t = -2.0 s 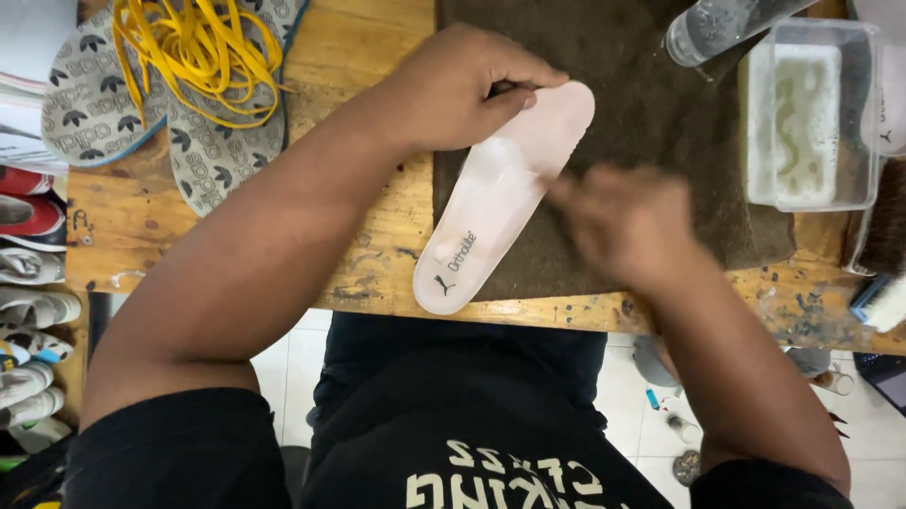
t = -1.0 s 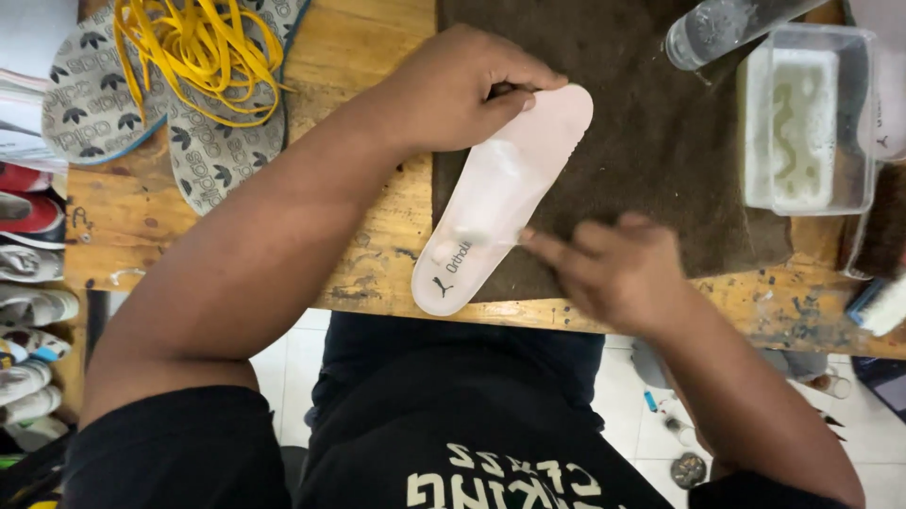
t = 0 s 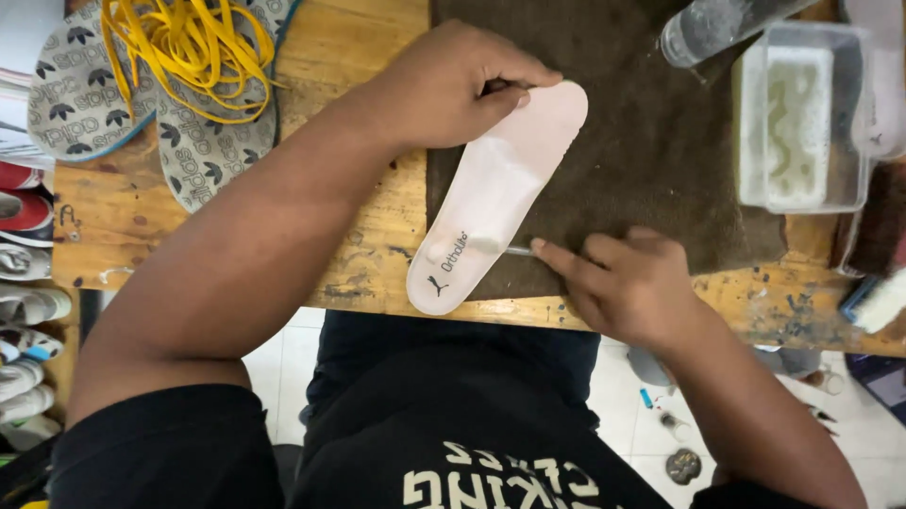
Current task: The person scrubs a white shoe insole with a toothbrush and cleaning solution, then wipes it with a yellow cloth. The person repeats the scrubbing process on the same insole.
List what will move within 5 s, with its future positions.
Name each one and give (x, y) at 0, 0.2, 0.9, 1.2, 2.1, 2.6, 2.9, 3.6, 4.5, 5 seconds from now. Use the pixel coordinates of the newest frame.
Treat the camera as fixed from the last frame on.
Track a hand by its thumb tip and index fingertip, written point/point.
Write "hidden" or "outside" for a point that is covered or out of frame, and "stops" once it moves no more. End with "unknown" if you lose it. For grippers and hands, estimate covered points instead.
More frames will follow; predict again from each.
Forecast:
white Ortholite insole: (491, 198) (492, 197) (494, 195) (491, 197) (496, 198) (499, 201) (509, 195) (506, 192) (496, 197) (481, 212)
clear toothbrush with white bristles: (538, 253) (538, 251) (571, 194) (544, 237) (633, 143) (620, 93) hidden hidden (620, 104) (620, 104)
yellow cloth: hidden hidden hidden hidden hidden outside outside outside (781, 174) (558, 218)
left hand: (526, 92)/(559, 77) (527, 93)/(560, 76) (527, 91)/(561, 76) (525, 94)/(558, 80) (527, 90)/(564, 75) (530, 93)/(556, 84) (526, 94)/(525, 90) (524, 92)/(570, 74) (527, 95)/(551, 81) (526, 86)/(551, 78)
right hand: (568, 261)/(538, 245) (564, 264)/(537, 244) (597, 225)/(561, 204) (556, 254)/(535, 232) (659, 165)/(645, 128) (626, 113)/(614, 69) outside outside (723, 106)/(768, 29) (504, 169)/(511, 130)

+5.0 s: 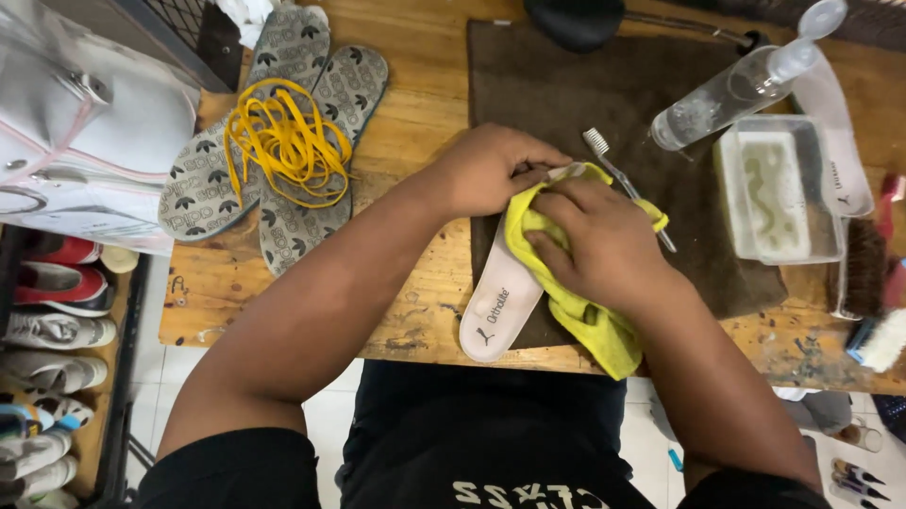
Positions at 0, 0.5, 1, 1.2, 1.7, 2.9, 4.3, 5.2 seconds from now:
white Ortholite insole: (512, 271) (522, 262) (524, 255) (520, 261) (522, 261) (522, 256) (514, 260) (511, 261)
yellow cloth: (580, 276) (555, 286) (553, 306) (592, 252) (541, 287) (543, 312) (587, 257) (573, 276)
right hand: (532, 236)/(537, 205) (519, 253)/(508, 246) (519, 306)/(513, 297) (612, 201)/(618, 196) (500, 269)/(492, 263) (502, 319)/(491, 314) (578, 205)/(584, 187) (580, 225)/(587, 222)

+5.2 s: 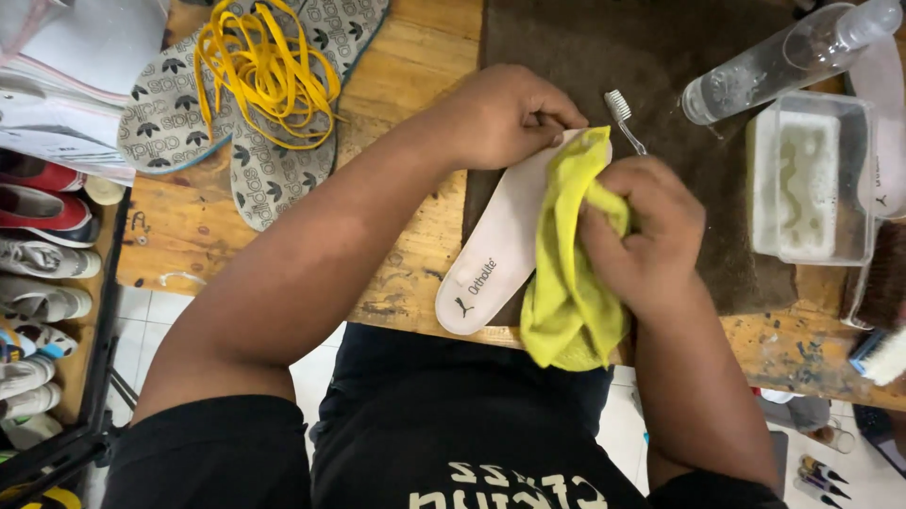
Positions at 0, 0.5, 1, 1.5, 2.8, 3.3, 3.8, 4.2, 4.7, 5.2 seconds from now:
white Ortholite insole: (510, 232) (513, 223) (512, 228) (517, 225) (523, 216) (519, 214) stops
clear toothbrush with white bristles: (640, 148) (640, 148) (640, 148) (640, 148) (640, 148) (640, 148) (640, 148) (645, 152) (650, 156) (847, 205)
yellow cloth: (575, 254) (550, 288) (580, 261) (549, 297) hidden hidden hidden outside stops
left hand: (560, 134)/(585, 135) (557, 135)/(582, 134) (556, 133)/(583, 133) (551, 133)/(577, 140) (555, 125)/(569, 119) (568, 122)/(590, 107) (558, 123)/(583, 117) stops
right hand: (589, 199)/(598, 196) (507, 311)/(493, 305) (559, 215)/(558, 198) (510, 319)/(503, 308) unknown

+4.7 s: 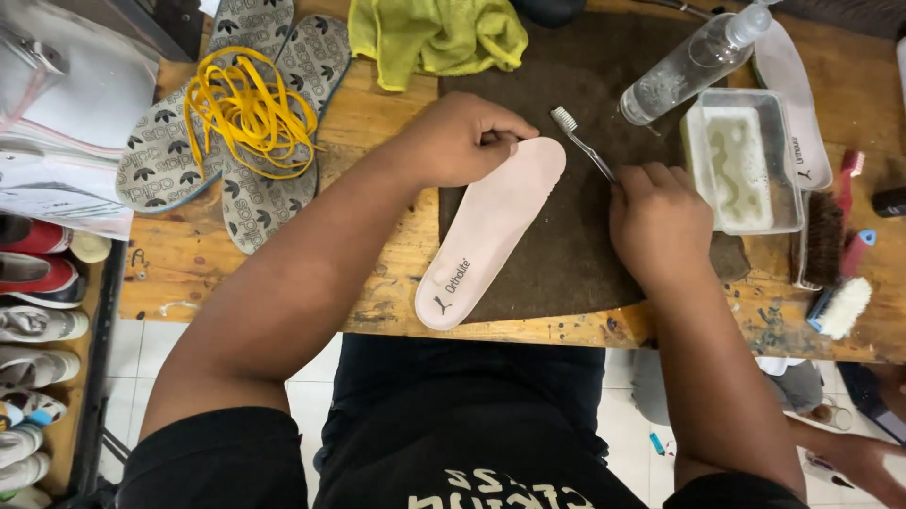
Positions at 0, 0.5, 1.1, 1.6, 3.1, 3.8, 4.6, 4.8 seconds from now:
clear toothbrush with white bristles: (599, 164) (773, 188) (775, 180) (539, 264) (545, 251) (790, 194) (521, 266) (514, 266)
right hand: (625, 190)/(623, 187) (771, 219)/(784, 197) (783, 216)/(775, 183) (581, 275)/(548, 250) (581, 271)/(546, 246) (798, 232)/(795, 202) (567, 287)/(533, 255) (560, 281)/(522, 258)

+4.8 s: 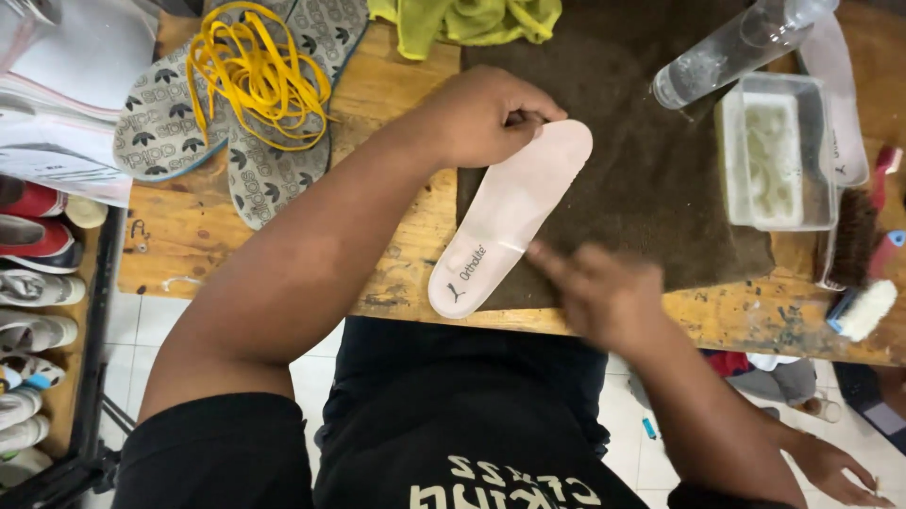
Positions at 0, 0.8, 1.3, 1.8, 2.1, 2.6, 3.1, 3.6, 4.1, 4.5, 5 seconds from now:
clear toothbrush with white bristles: (532, 252) (548, 212) (527, 233) (564, 219) (538, 269) (577, 226) (541, 270) (577, 242) (548, 269) (547, 273) (572, 249)
right hand: (578, 269)/(541, 243) (574, 249)/(534, 225) (575, 248)/(534, 220) (591, 257)/(557, 232) (591, 276)/(557, 251) (602, 269)/(562, 249) (591, 272)/(560, 254) (596, 280)/(569, 259) (603, 276)/(568, 251) (604, 278)/(571, 258) (593, 284)/(568, 265)

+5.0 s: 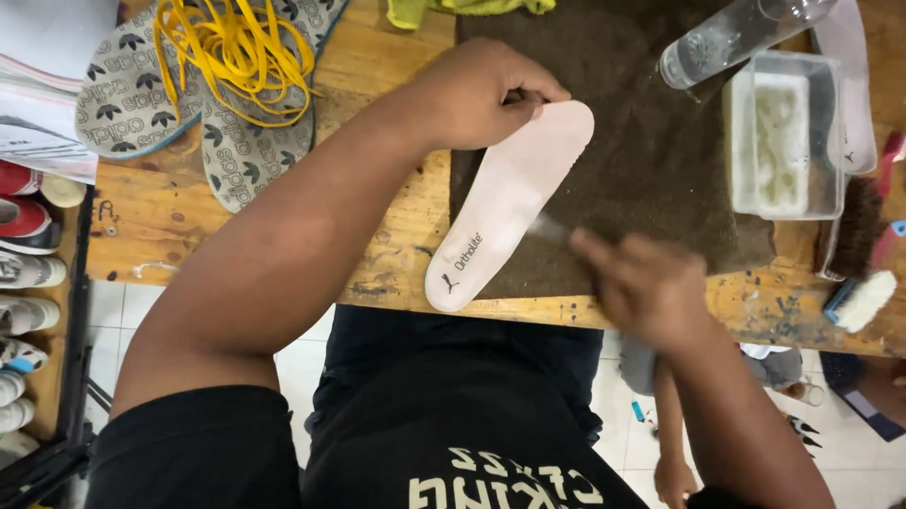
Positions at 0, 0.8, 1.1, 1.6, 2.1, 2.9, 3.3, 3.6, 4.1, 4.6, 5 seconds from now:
clear toothbrush with white bristles: (571, 236) (548, 223) (541, 225) (522, 225) (531, 195) (545, 208) (545, 222) (557, 211) (534, 256) (570, 229) (570, 230)
right hand: (592, 272)/(567, 252) (576, 250)/(537, 225) (580, 237)/(538, 210) (557, 237)/(518, 218) (561, 224)/(524, 201) (574, 240)/(531, 222) (578, 249)/(538, 228) (584, 242)/(557, 219) (574, 271)/(550, 247) (598, 262)/(562, 243) (596, 262)/(563, 248)

